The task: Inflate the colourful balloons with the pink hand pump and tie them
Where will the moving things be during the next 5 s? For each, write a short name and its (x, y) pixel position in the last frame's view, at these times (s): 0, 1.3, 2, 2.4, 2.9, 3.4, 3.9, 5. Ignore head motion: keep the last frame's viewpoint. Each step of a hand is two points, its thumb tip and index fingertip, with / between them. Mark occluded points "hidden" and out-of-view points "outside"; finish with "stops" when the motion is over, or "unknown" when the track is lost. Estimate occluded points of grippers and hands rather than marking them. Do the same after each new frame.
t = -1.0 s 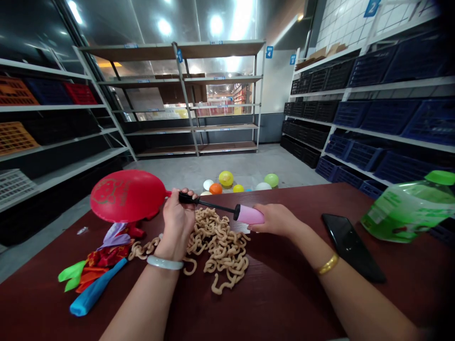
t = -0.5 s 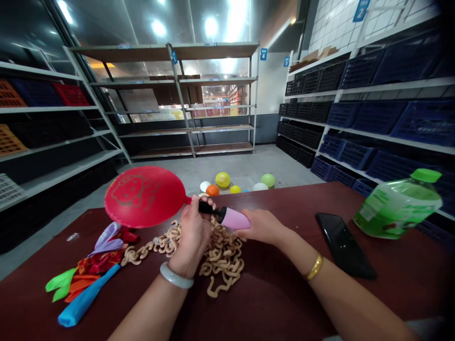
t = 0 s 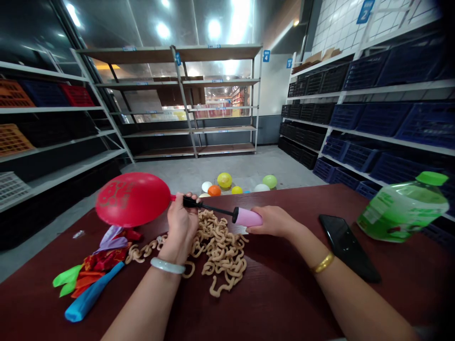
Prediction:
red Hello Kitty balloon: (134, 199) (163, 194) (117, 214) (154, 184) (127, 197) (156, 183) (111, 193) (119, 205)
left hand: (183, 190)/(183, 196) (209, 196)/(209, 202) (179, 188)/(178, 195) (209, 196)/(208, 202) (174, 189)/(171, 193) (211, 195)/(210, 201) (172, 188)/(169, 192) (181, 189)/(178, 194)
right hand: (246, 232)/(253, 221) (238, 236)/(246, 225) (247, 231)/(251, 221) (238, 236)/(244, 222) (248, 231)/(253, 221) (237, 236)/(245, 223) (247, 231)/(252, 222) (247, 234)/(252, 226)

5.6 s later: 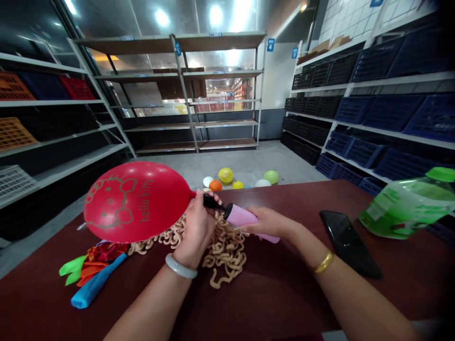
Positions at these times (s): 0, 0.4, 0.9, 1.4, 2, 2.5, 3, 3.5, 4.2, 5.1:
red Hello Kitty balloon: (138, 202) (114, 193) (148, 191) (114, 189) (133, 199) (112, 208) (139, 189) (112, 174) (202, 152) (174, 172)
pink hand pump: (242, 217) (249, 217) (241, 214) (250, 210) (241, 212) (249, 210) (241, 215) (246, 213) (259, 228) (253, 236)
left hand: (202, 186)/(205, 193) (174, 180)/(174, 187) (210, 190)/(211, 196) (174, 182)/(172, 187) (204, 187)/(205, 192) (176, 182)/(180, 187) (208, 190)/(211, 195) (185, 187)/(188, 193) (197, 191)/(195, 200) (211, 190)/(210, 197)
right hand: (240, 231)/(245, 223) (247, 230)/(252, 222) (240, 231)/(246, 213) (251, 223)/(255, 210) (243, 225)/(248, 212) (249, 223)/(255, 211) (238, 229)/(244, 217) (242, 228)/(250, 217) (246, 229)/(260, 219) (228, 209)/(229, 215)

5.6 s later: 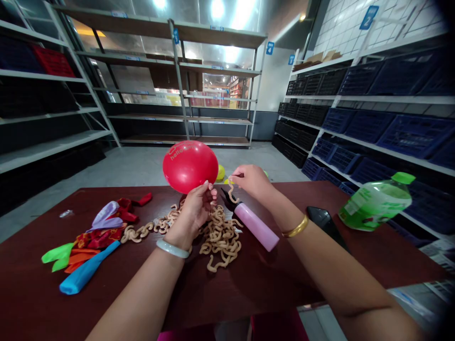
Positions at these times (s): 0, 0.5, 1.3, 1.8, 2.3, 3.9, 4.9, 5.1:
red Hello Kitty balloon: (191, 167) (199, 169) (203, 167) (196, 168) (205, 133) (218, 157) (217, 156) (218, 160)
beige S-shaped clip: (232, 190) (225, 187) (212, 181) (204, 184) (200, 180) (221, 191) stops
left hand: (211, 182)/(211, 189) (216, 184)/(213, 187) (219, 187)/(215, 195) (213, 183)/(204, 190) (208, 182)/(198, 190) unknown
right hand: (231, 179)/(232, 182) (207, 202)/(211, 203) (208, 175)/(213, 186) (214, 190)/(218, 197) unknown

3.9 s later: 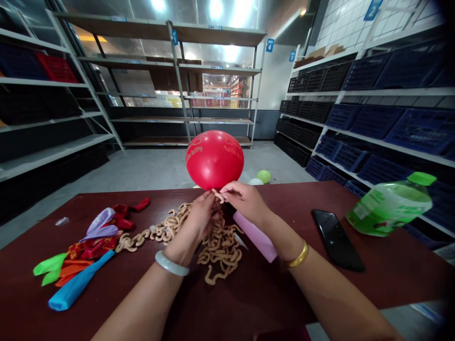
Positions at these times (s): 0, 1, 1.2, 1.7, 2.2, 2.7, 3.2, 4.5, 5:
red Hello Kitty balloon: (215, 160) (214, 159) (215, 163) (212, 158) (204, 148) (215, 155) (199, 147) (210, 150) (209, 148)
right hand: (224, 194)/(219, 197) (224, 195)/(222, 198) (224, 195)/(225, 204) (229, 192)/(230, 197) (224, 195)/(220, 196) (230, 193)/(229, 195) (227, 193)/(225, 196) (225, 194)/(229, 197) (226, 194)/(232, 195)

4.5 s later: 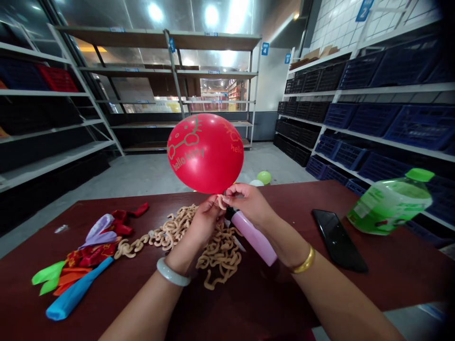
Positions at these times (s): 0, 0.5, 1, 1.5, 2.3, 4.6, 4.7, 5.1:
red Hello Kitty balloon: (205, 153) (205, 151) (192, 158) (201, 157) (195, 166) hidden hidden hidden
small red balloon: (140, 209) (140, 209) (140, 209) (140, 209) (140, 209) hidden (126, 183) (203, 190)
beige S-shaped clip: (221, 202) (224, 201) (227, 202) (234, 197) hidden hidden hidden hidden
left hand: (226, 198)/(224, 207) (226, 198)/(226, 206) (227, 198)/(228, 207) (233, 200)/(229, 212) (227, 201)/(221, 213) (171, 189)/(182, 189) (167, 189)/(172, 186) (217, 195)/(205, 180)
right hand: (222, 197)/(227, 200) (223, 197)/(230, 197) (224, 196)/(228, 198) (230, 192)/(235, 193) (222, 196)/(226, 198) unknown

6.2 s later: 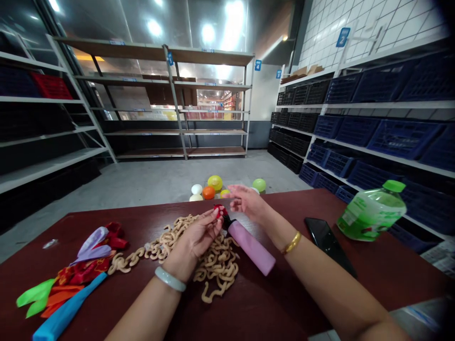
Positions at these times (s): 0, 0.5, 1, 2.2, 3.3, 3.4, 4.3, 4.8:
pink hand pump: (247, 243) (250, 240) (246, 240) (238, 236) (239, 238) (238, 239) (224, 225) (231, 220)
small red balloon: (219, 210) (185, 204) (186, 205) (190, 197) (188, 196) (190, 199) (129, 192) (122, 191)
left hand: (219, 213)/(219, 208) (185, 202)/(186, 197) (186, 200)/(189, 198) (192, 194)/(205, 194) (196, 195)/(204, 193) (196, 195)/(203, 198) (148, 189)/(156, 197) (137, 190)/(147, 195)
right hand: (230, 192)/(231, 194) (234, 237)/(245, 232) (229, 239)/(234, 235) (224, 236)/(225, 224) (224, 236)/(222, 226) (224, 238)/(222, 227) (224, 239)/(224, 218) (231, 231)/(231, 214)

